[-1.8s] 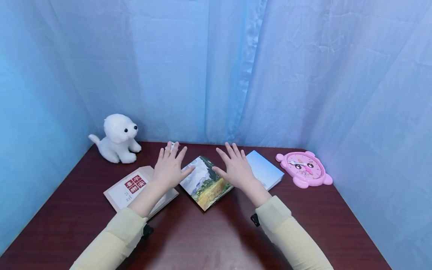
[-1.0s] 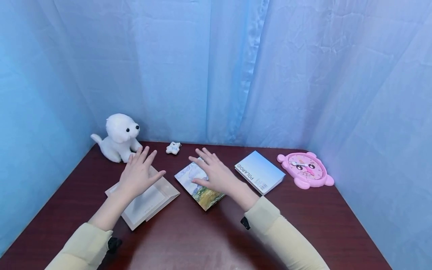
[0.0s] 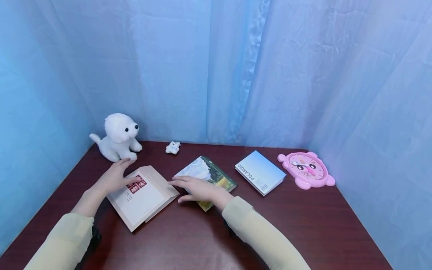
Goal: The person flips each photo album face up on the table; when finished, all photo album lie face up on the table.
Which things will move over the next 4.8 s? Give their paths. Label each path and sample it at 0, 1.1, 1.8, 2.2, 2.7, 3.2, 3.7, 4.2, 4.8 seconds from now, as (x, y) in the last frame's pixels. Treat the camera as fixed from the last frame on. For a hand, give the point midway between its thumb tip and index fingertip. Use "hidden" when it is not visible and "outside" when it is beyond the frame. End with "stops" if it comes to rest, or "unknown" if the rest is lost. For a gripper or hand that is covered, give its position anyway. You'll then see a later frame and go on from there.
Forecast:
beige photo album with red Chinese characters: (142, 197) (141, 197) (141, 194) (142, 191) (145, 182) (153, 172) (153, 169) (146, 175) (148, 186)
left hand: (142, 169) (146, 171) (144, 165) (144, 161) (143, 154) (143, 148) (140, 150) (137, 149) (138, 161)
right hand: (177, 191) (173, 191) (170, 187) (169, 185) (169, 184) (169, 180) (168, 176) (161, 184) (167, 196)

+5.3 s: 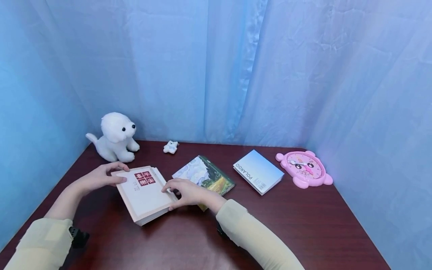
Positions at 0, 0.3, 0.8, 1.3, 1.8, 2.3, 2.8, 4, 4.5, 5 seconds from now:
beige photo album with red Chinese characters: (144, 194) (143, 197) (142, 200) stops
left hand: (133, 174) (133, 180) (133, 184) (136, 184) (151, 168) (173, 160) (193, 160) (202, 166) (204, 162) (205, 158)
right hand: (170, 199) (171, 199) (170, 201) (171, 203) (185, 191) (208, 185) (226, 184) (228, 179) stops

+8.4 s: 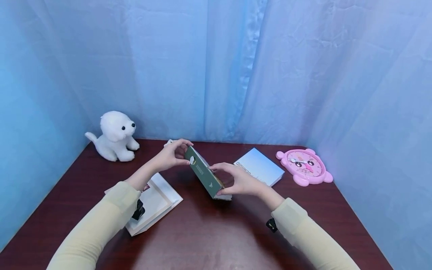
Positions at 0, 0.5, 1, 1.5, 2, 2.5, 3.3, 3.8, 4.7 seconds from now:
green photo album with landscape painting cover: (207, 173) (208, 178) (210, 181) (209, 184) stops
left hand: (196, 154) (197, 159) (197, 164) (194, 169) (192, 173) (191, 175) (220, 169) (237, 172) (241, 176)
right hand: (216, 180) (218, 184) (218, 188) (216, 193) (219, 194) (222, 195) (251, 174) (267, 167) (272, 168)

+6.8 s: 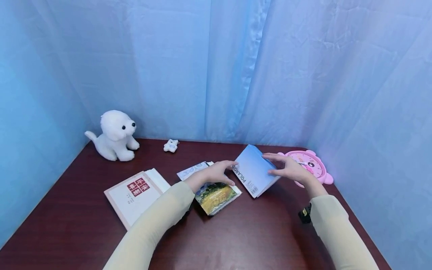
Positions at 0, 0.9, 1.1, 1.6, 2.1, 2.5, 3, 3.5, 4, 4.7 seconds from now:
blue and white Polaroid photo album: (256, 171) (250, 173) (249, 174) (251, 171) (255, 169) (255, 171) (256, 178) (258, 179) stops
left hand: (240, 172) (239, 156) (238, 156) (240, 154) (241, 155) (240, 159) (239, 168) (241, 175) (243, 178) (242, 170)
right hand: (268, 164) (263, 168) (264, 169) (266, 168) (267, 169) (263, 174) (263, 183) (263, 187) (265, 189) (264, 180)

